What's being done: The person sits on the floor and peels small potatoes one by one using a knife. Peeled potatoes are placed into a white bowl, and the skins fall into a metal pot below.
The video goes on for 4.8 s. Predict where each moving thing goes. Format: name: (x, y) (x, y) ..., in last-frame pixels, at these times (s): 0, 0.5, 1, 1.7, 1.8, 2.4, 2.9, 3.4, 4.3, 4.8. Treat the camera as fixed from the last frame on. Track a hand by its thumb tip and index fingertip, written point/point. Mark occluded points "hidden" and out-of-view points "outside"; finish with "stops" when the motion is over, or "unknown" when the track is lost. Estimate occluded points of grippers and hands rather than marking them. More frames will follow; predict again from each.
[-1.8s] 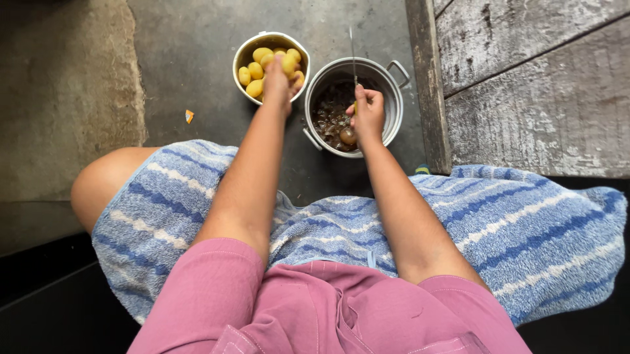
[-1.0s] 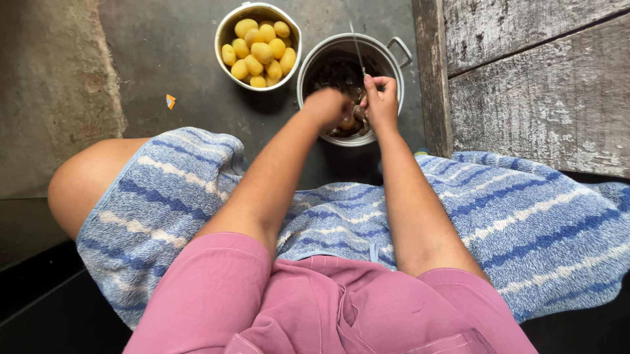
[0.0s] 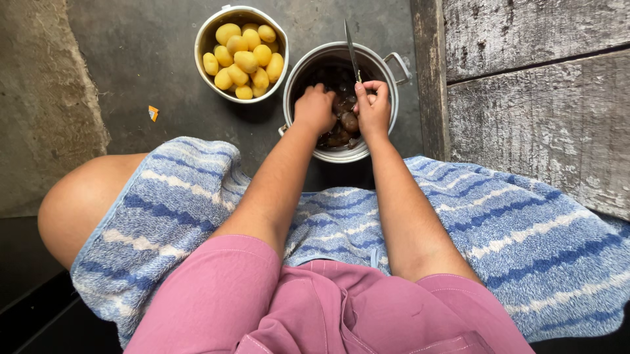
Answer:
knife with yellow handle: (357, 74) (357, 74) (358, 73) (370, 66) (374, 64) (379, 65) (380, 75) (372, 73) (356, 70) (380, 69)
small brown-skinned potato: hidden hidden (338, 100) (351, 71) (357, 75) (363, 74) (355, 72) (357, 76) (348, 79) (358, 80)
left hand: (328, 113)/(329, 102) (317, 107)/(323, 97) (341, 111)/(332, 93) (354, 71)/(357, 72) (353, 64)/(356, 66) (354, 75)/(351, 55) (351, 75)/(347, 54) (357, 86)/(352, 65) (354, 84)/(341, 71) (355, 87)/(352, 65)
right hand: (357, 86)/(364, 88) (356, 86)/(362, 86) (363, 80)/(361, 85) (384, 60)/(373, 61) (387, 59)/(370, 62) (392, 71)/(378, 71) (394, 79)/(383, 78) (387, 83)/(374, 77) (372, 94)/(368, 81) (400, 74)/(381, 76)

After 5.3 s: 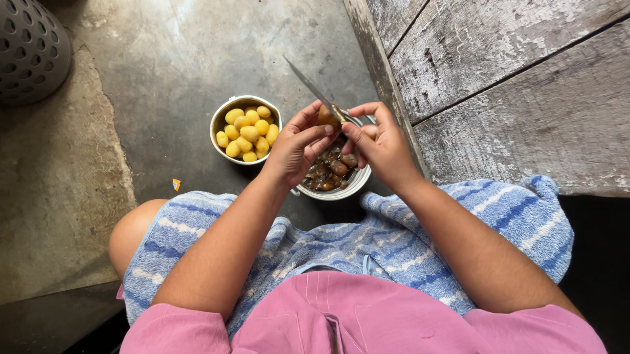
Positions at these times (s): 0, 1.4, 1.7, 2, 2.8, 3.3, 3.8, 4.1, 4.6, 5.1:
knife with yellow handle: (334, 110) (331, 116) (329, 119) (330, 119) (331, 116) (349, 120) (329, 111) (330, 110) (353, 103) (324, 120)
left hand: (326, 128)/(323, 102) (326, 132)/(313, 109) (326, 133)/(313, 109) (325, 131)/(316, 107) (323, 125)/(318, 102) (321, 124)/(317, 99) (321, 126)/(314, 104) (322, 129)/(314, 104) (313, 125)/(319, 97) (322, 128)/(314, 101)
right hand: (349, 127)/(351, 116) (339, 132)/(340, 112) (338, 135)/(339, 115) (337, 136)/(340, 117) (341, 133)/(345, 113) (356, 117)/(348, 108) (341, 131)/(348, 112) (341, 131)/(343, 112) (364, 108)/(356, 105) (334, 136)/(339, 114)

